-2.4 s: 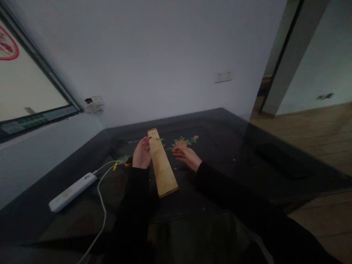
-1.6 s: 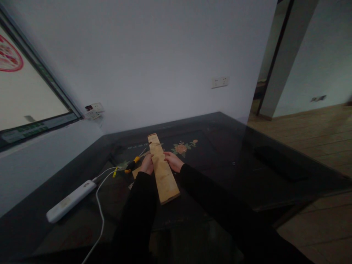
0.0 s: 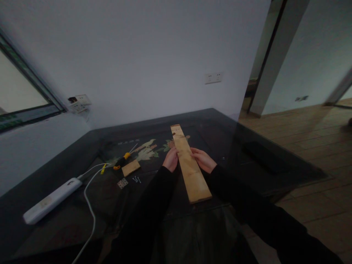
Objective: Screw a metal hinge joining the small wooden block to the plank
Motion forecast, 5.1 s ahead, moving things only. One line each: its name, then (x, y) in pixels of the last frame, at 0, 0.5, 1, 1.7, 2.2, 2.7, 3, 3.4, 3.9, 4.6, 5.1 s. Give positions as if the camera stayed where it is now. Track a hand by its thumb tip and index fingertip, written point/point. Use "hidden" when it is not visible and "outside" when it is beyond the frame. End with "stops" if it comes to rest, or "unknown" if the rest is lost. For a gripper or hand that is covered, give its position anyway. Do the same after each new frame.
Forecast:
yellow and black screwdriver: (124, 158) (124, 158) (120, 159) (175, 150) (191, 148) (190, 151) (204, 148) (205, 147) stops
left hand: (182, 150)/(183, 146) (152, 143)/(153, 138) (132, 158)/(126, 159) (181, 154)/(179, 152) (174, 152)/(176, 150) (176, 153)/(179, 150) (177, 154)/(177, 151) (176, 154)/(178, 152) (178, 152)/(181, 149) (139, 164)/(136, 158) (139, 167)/(138, 159)
right hand: (190, 156)/(187, 150) (190, 156)/(187, 148) (189, 157)/(186, 149) (178, 145)/(176, 143) (187, 141)/(187, 144) (188, 143)/(184, 147) (198, 142)/(198, 143) (203, 145)/(202, 143) (204, 145)/(204, 144) (189, 149)/(187, 144) (180, 163)/(181, 150)

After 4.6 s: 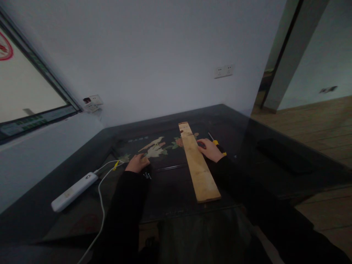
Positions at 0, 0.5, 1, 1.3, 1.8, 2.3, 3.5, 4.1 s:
small wooden block: (144, 161) (146, 162) (178, 163) (178, 165) (173, 167) stops
metal hinge: (134, 179) (134, 179) (134, 179) (134, 179) (134, 179) (134, 179) (137, 183) (170, 185)
bunch of small silver screws: (147, 175) (147, 175) (147, 175) (147, 175) (147, 175) (147, 175) (143, 180) (173, 183)
left hand: (148, 161)/(146, 155) (149, 164)/(148, 155) (182, 169)/(183, 156) (181, 172)/(183, 159) (154, 168)/(155, 160) (126, 173)/(129, 171) (146, 183)/(146, 178) (176, 188)/(175, 175)
right hand: (198, 146)/(197, 142) (189, 161)/(190, 148) (192, 167)/(193, 153) (194, 169)/(194, 156) (196, 167)/(194, 156) (162, 181)/(157, 170) (169, 181)/(166, 183) (183, 179)/(179, 178)

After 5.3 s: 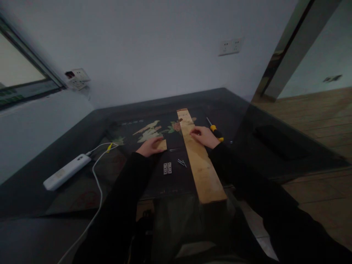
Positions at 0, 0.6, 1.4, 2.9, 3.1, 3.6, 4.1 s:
small wooden block: (160, 145) (158, 146) (158, 145) (158, 152) (159, 152) (159, 147) (157, 146)
left hand: (163, 150)/(163, 139) (166, 175)/(165, 163) (158, 146)/(155, 141) (157, 159)/(158, 148) (157, 159)/(158, 148) (155, 149)/(158, 148) (155, 139)/(155, 141)

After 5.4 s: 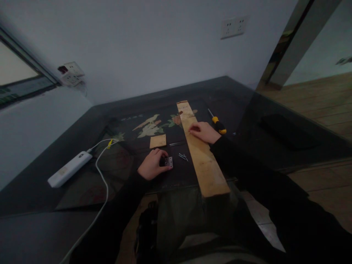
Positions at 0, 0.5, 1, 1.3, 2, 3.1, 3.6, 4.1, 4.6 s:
metal hinge: (169, 162) (168, 157) (181, 130) (182, 129) (188, 130) (184, 130) stops
left hand: (171, 168)/(168, 158) (171, 159)/(169, 153) (185, 131)/(182, 128) (183, 128)/(180, 129) (187, 131)/(191, 127) (183, 127)/(183, 127) (185, 126)/(188, 126) (187, 130)/(186, 127) (185, 130)/(183, 130)
right hand: (191, 132)/(189, 132) (190, 131)/(188, 132) (184, 128)/(188, 133) (184, 131)/(185, 133) (186, 133)/(189, 135) (185, 130)/(189, 133) (185, 130)/(188, 132) (186, 127)/(188, 131) (185, 130)/(188, 133)

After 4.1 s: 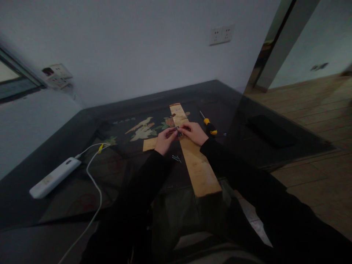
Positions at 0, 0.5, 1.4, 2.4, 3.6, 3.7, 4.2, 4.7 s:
metal hinge: (178, 132) (176, 132) (170, 135) (170, 135) (179, 138) stops
left hand: (179, 132)/(178, 129) (177, 132)/(175, 132) (172, 133)/(170, 134) (170, 133)/(170, 134) (180, 135)/(177, 139) stops
right hand: (178, 129)/(180, 133) (177, 132)/(180, 135) (170, 156)/(168, 153) (179, 132)/(179, 129) (186, 121)/(186, 116) (181, 123)/(181, 119) (179, 132)/(178, 130) (180, 134)/(177, 133)

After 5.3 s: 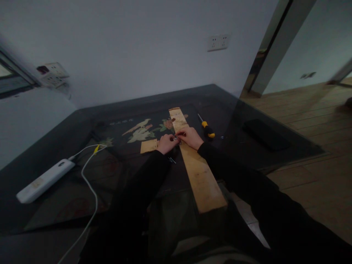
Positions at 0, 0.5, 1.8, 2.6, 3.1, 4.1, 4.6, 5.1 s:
right hand: (179, 137)/(175, 136) (179, 137)/(176, 136) (179, 137)/(178, 137) (185, 133)/(190, 134) (186, 134)/(185, 130) (186, 133)/(186, 131) (185, 133)/(187, 136) (185, 133)/(188, 135)

